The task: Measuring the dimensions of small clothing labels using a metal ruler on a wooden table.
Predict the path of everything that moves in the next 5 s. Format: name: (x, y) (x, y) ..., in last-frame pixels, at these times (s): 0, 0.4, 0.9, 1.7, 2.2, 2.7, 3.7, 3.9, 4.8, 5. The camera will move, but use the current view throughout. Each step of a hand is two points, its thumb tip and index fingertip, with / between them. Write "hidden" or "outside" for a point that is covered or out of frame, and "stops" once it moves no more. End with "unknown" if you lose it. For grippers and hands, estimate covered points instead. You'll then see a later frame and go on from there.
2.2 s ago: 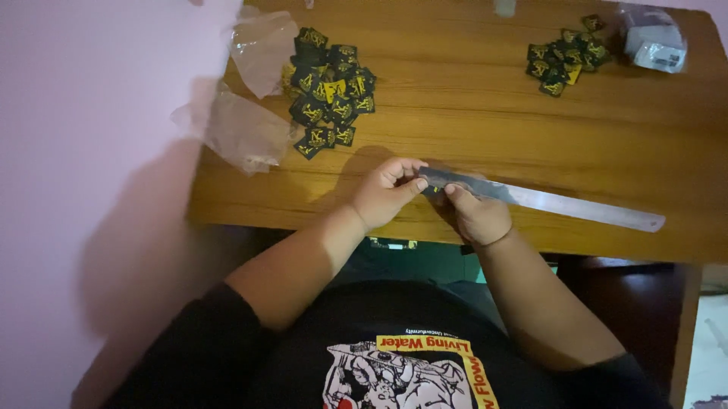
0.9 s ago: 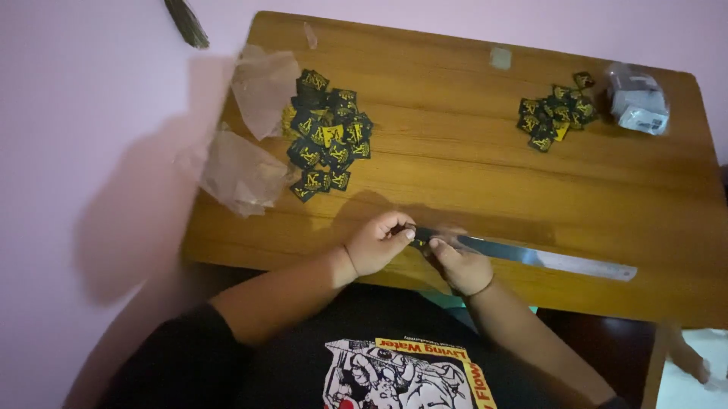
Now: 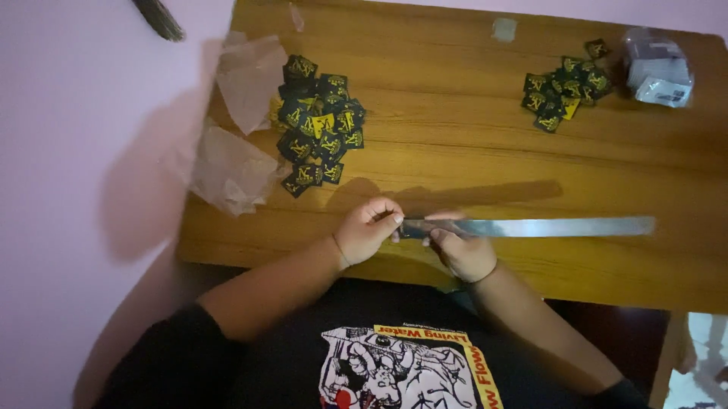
metal ruler: (528, 227) (512, 224) (513, 228) (512, 230) (520, 234) (519, 228) (518, 224) (512, 225) (515, 239) (487, 228)
black and yellow clothing label: (409, 228) (404, 216) (404, 212) (411, 228) (412, 228) (411, 230) (408, 222) (409, 224) (409, 212) (396, 197)
left hand: (399, 217)/(402, 220) (393, 214)/(395, 212) (395, 212)/(394, 207) (401, 221)/(409, 219) (399, 223)/(406, 218) (404, 225)/(406, 214) (398, 214)/(401, 208) (398, 213)/(403, 208) (399, 217)/(395, 212) (390, 202)/(384, 199)
right hand: (427, 233)/(422, 223) (433, 223)/(426, 213) (423, 232)/(419, 234) (425, 225)/(424, 210) (415, 230)/(416, 226) (406, 228)/(414, 218) (420, 229)/(421, 231) (413, 231)/(417, 231) (438, 214)/(426, 223) (480, 198)/(418, 219)

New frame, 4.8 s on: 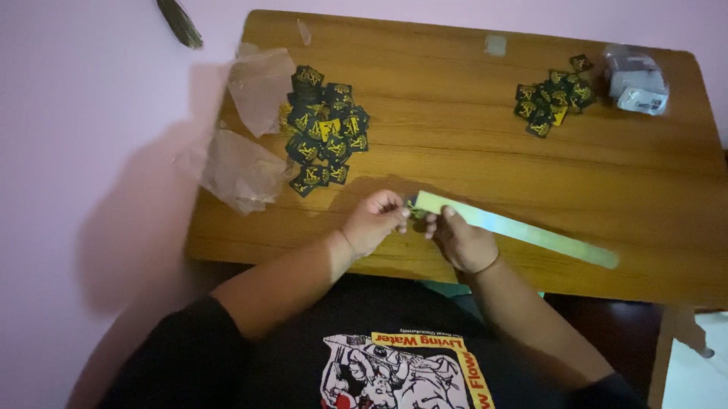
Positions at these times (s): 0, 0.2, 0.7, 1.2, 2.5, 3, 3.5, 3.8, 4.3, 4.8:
metal ruler: (518, 229) (492, 218) (483, 214) (483, 214) (489, 279) (480, 242) (470, 224) (474, 217) (486, 223) (470, 235)
black and yellow clothing label: (416, 208) (404, 193) (421, 206) (518, 147) hidden hidden hidden hidden hidden hidden
black and yellow clothing label: hidden hidden hidden hidden hidden (361, 177) (380, 200) (387, 206) (382, 189) (386, 206)
left hand: (407, 213)/(402, 208) (398, 198)/(392, 196) (414, 214)/(409, 208) (406, 214)/(406, 210) (307, 161)/(301, 151) (361, 179)/(346, 152) (381, 205)/(380, 180) (389, 202)/(387, 183) (386, 193)/(386, 183) (402, 196)/(394, 190)
right hand: (444, 209)/(432, 218) (484, 191)/(425, 214) (413, 213)/(415, 216) (502, 145)/(529, 138) (457, 276)/(455, 273) (445, 249)/(438, 233) (434, 223)/(424, 212) (433, 215)/(425, 203) (449, 215)/(451, 202) (434, 223)/(431, 206)

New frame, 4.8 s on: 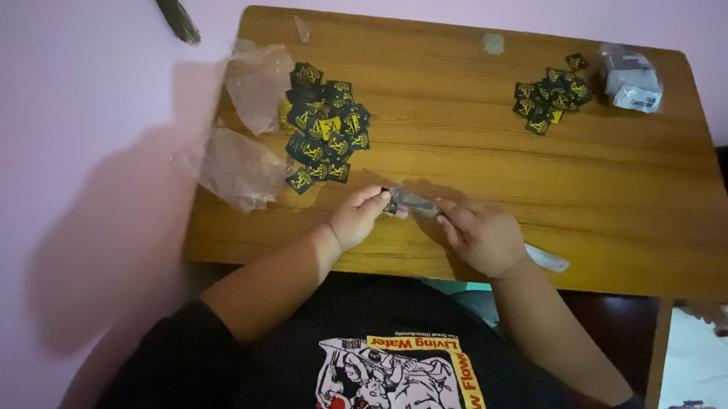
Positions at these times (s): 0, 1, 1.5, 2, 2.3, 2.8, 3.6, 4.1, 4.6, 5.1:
metal ruler: (478, 229) (445, 221) (471, 199) (472, 219) (474, 212) (469, 205) (461, 220) (469, 227) (463, 243) (465, 254)
black and yellow clothing label: (390, 202) (377, 192) (385, 194) (389, 193) (397, 194) (394, 195) (393, 197) (384, 183) (384, 177) (393, 190)
left hand: (407, 192)/(398, 186) (384, 185)/(388, 190) (389, 188)/(392, 184) (386, 187)/(397, 182) (387, 186)/(393, 182) (385, 187)/(392, 179) (381, 185)/(391, 184) (375, 171)/(381, 170) (373, 173)/(377, 170) (378, 185)/(383, 184)
right hand: (439, 219)/(436, 202) (429, 220)/(426, 198) (394, 207)/(406, 169) (392, 187)/(389, 203) (410, 189)/(410, 200) (406, 187)/(407, 193) (406, 196)/(391, 201) (413, 198)/(396, 201) (406, 207)/(398, 213) (396, 202)/(393, 212)

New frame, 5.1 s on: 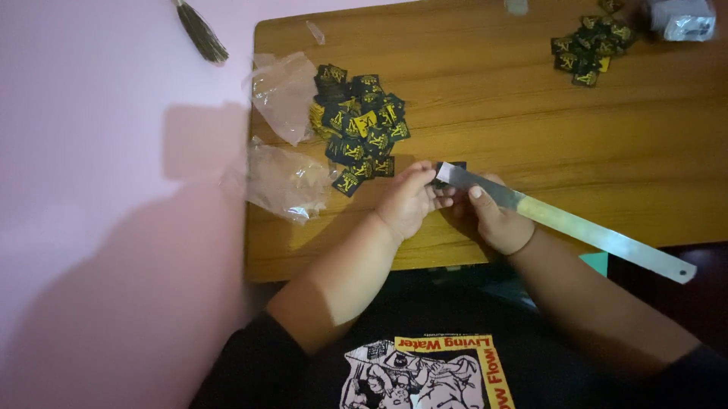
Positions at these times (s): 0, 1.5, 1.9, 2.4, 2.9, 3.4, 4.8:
metal ruler: (565, 223) (560, 181) (564, 182) (562, 181) (561, 179) (574, 176) (556, 184)
left hand: (433, 171)/(439, 170) (443, 167)/(449, 167) (443, 169)/(448, 171) (443, 169)/(450, 166) (444, 167)/(453, 162) (451, 172)/(456, 170) (440, 177)/(448, 160)
right hand: (463, 183)/(459, 195) (454, 158)/(445, 187) (462, 160)/(447, 185) (454, 164)/(447, 187) (462, 169)/(451, 188) (471, 175)/(463, 183) (461, 173)/(461, 164)

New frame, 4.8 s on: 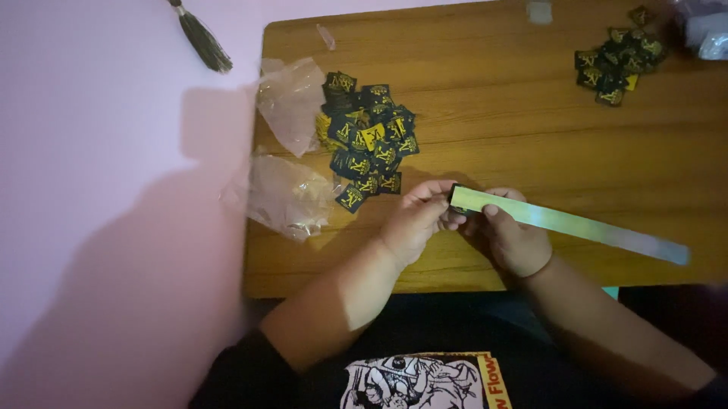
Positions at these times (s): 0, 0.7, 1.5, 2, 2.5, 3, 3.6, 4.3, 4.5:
metal ruler: (570, 226) (583, 148) (569, 151) (577, 148) (559, 132) (574, 143) (572, 144) (578, 144) (571, 147)
black and yellow clothing label: (463, 202) (442, 180) (448, 174) (450, 174) (451, 186) (458, 177) (453, 172) (455, 180) (451, 180)
left hand: (447, 202)/(456, 185) (431, 183)/(431, 177) (442, 177)/(436, 167) (442, 174)/(436, 170) (437, 173)/(436, 165) (444, 179)/(441, 177) (448, 178)/(443, 177) (441, 173)/(433, 174) (441, 173)/(437, 172)
right hand: (469, 206)/(470, 193) (455, 171)/(457, 160) (461, 171)/(456, 167) (463, 172)/(450, 171) (468, 182)/(467, 186) (475, 167)/(464, 143) (465, 179)/(454, 160) (470, 175)/(469, 178) (460, 174)/(458, 180)

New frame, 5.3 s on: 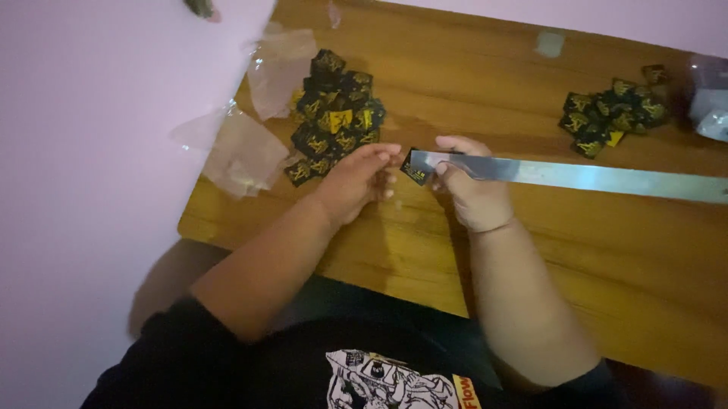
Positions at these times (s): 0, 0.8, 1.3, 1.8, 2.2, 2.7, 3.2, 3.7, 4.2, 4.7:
metal ruler: (576, 176) (564, 164) (553, 160) (647, 199) (624, 168) (554, 142) (556, 144) (525, 142) (557, 154) (549, 148)
black and yellow clothing label: (416, 166) (436, 146) (437, 151) hidden hidden hidden hidden hidden hidden hidden
black and yellow clothing label: hidden hidden hidden hidden hidden (395, 104) (426, 140) (425, 136) (431, 151) (432, 149)
left hand: (389, 156)/(398, 150) (427, 147)/(428, 144) (423, 152)/(427, 148) (393, 120)/(394, 114) (365, 105)/(349, 98) (391, 102)/(394, 115) (416, 136)/(418, 134) (408, 134)/(418, 132) (419, 151)/(424, 131) (423, 152)/(425, 147)
right hand: (436, 166)/(437, 140) (443, 147)/(455, 128) (452, 149)/(459, 137) (622, 121)/(626, 108) (541, 127)/(545, 111) (472, 147)/(471, 131) (448, 156)/(444, 142) (458, 143)/(452, 132) (450, 148)/(453, 134) (445, 150)/(445, 137)

